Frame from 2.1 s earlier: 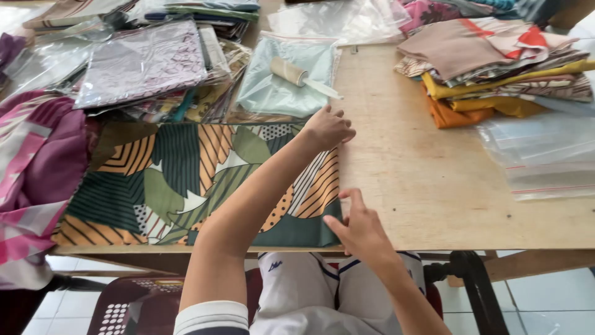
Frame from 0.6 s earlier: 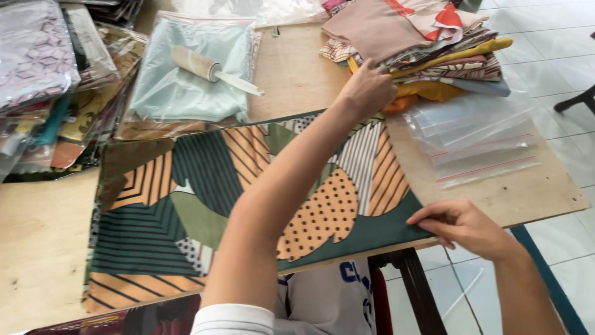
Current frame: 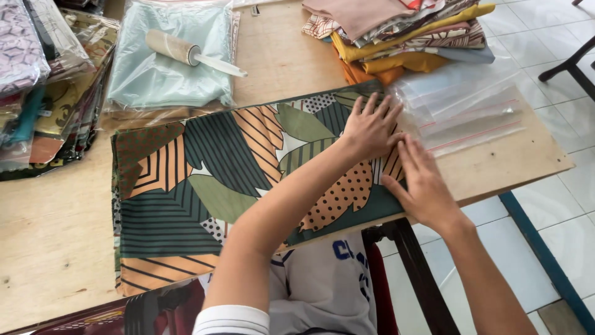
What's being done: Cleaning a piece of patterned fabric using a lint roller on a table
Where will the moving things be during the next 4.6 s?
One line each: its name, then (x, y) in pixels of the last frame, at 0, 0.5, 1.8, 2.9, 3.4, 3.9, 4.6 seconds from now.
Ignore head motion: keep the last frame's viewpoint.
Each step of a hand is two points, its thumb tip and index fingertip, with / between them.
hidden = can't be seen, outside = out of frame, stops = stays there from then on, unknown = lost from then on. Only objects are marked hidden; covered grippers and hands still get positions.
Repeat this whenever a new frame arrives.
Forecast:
white lint roller: (186, 53) (186, 53) (193, 43) (304, 88) (307, 90) (307, 88) (320, 73)
left hand: (407, 136)/(400, 106) (395, 121)/(378, 88) (273, 145)/(270, 130) (318, 229)/(339, 221) (323, 218)/(315, 217) (331, 237)/(339, 238) (262, 52)/(253, 24)
right hand: (377, 183)/(396, 144) (382, 197)/(397, 159) (230, 67)/(230, 53) (329, 120)/(332, 107) (330, 123)/(335, 111) (329, 122)/(334, 110) (339, 110)/(342, 107)

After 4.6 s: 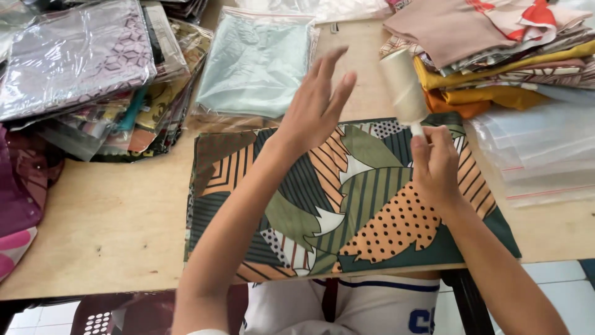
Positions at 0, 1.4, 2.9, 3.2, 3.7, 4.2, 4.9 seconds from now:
white lint roller: (408, 100) (474, 162) (421, 226) (460, 197) (471, 166) (448, 138) (368, 153)
left hand: (355, 76)/(347, 46) (320, 173)/(314, 129) (316, 242)/(332, 163) (320, 237)/(332, 160) (328, 227)/(328, 159) (329, 222)/(323, 153) (304, 155)/(290, 121)
right hand: (418, 139)/(420, 134) (469, 198)/(482, 207) (439, 277)/(448, 278) (470, 246)/(478, 250) (476, 209)/(489, 209) (452, 178)/(464, 180) (367, 189)/(378, 187)

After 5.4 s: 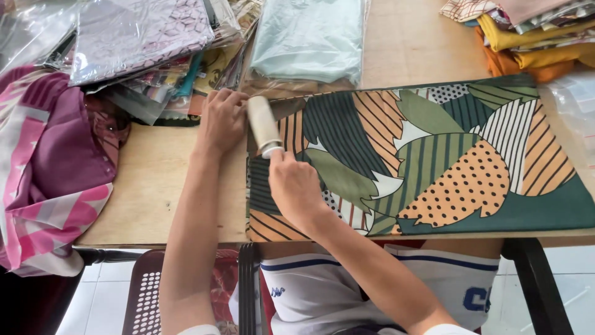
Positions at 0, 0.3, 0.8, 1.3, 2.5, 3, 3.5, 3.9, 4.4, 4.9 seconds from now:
white lint roller: (267, 136) (388, 135) (257, 162) (291, 163) (352, 201) (409, 199) (483, 193) (574, 156) (566, 126) (536, 105)
left hand: (247, 109)/(248, 98) (250, 104)/(246, 98) (224, 91)/(225, 87) (251, 109)/(243, 98) (261, 114)/(250, 103) (263, 123)/(250, 89) (261, 132)/(249, 94) (262, 132)/(249, 94) (262, 133)/(252, 98) (261, 132)/(250, 93)
right hand: (278, 168)/(279, 161) (391, 176)/(398, 174) (273, 198)/(278, 190) (302, 205)/(304, 196) (353, 244)/(361, 246) (421, 247)/(426, 234) (502, 244)/(508, 228) (580, 203)/(587, 202) (569, 166)/(577, 163) (534, 144)/(545, 141)

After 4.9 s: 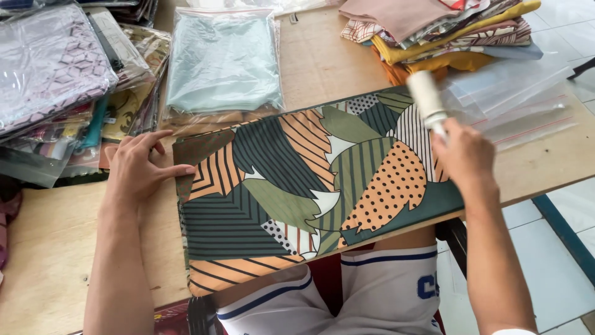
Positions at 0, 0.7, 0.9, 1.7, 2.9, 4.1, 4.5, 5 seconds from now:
white lint roller: (430, 107) (435, 104) (334, 132) (301, 159) (337, 195) (338, 215) (183, 311) (224, 293)
left hand: (191, 171)/(171, 132) (190, 169)/(175, 134) (190, 169)/(174, 135) (132, 133)/(132, 124) (156, 140)/(158, 140) (181, 156)/(159, 127) (181, 160)/(163, 134) (183, 162)/(159, 132)
right hand: (436, 139)/(443, 135) (434, 139)/(442, 140) (343, 170)/(347, 169) (307, 197)/(312, 189) (343, 238)/(354, 237) (350, 253)/(355, 247) (218, 333)/outside (267, 266)/(252, 264)

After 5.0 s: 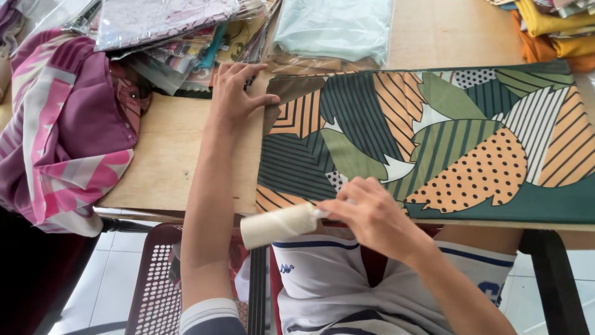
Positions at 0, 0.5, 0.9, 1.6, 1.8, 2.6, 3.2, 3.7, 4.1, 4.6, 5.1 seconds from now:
white lint roller: (293, 221) (322, 167) (341, 167) (378, 150) (357, 218) (401, 208) (447, 158) (451, 182) (490, 173) (517, 212) (578, 175)
right hand: (336, 211)/(323, 205) (359, 173)/(351, 162) (381, 177)/(370, 166) (411, 168)/(405, 155) (396, 209)/(379, 198) (449, 198)/(427, 196) (491, 169)/(480, 155) (496, 187)/(481, 171) (533, 181)/(521, 165) (566, 199)/(543, 195) outside

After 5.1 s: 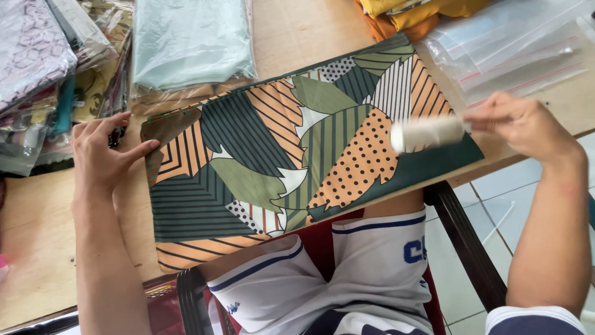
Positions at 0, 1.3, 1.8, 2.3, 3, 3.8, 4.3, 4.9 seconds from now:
white lint roller: (441, 130) (432, 151) (370, 142) (329, 219) (256, 241) (203, 223) (181, 107) (203, 227)
left hand: (154, 143)/(127, 114) (155, 142)/(127, 112) (154, 139)/(126, 109) (156, 139)/(125, 111) (157, 137)/(126, 108) (136, 122)/(119, 107) (108, 118)/(96, 105) (106, 117)/(95, 103)
right hand: (476, 134)/(462, 116) (466, 145)/(450, 133) (405, 140)/(393, 129) (360, 190)/(340, 189) (290, 215)/(269, 217) (240, 205)/(221, 201) (215, 105)/(204, 95) (244, 205)/(225, 209)

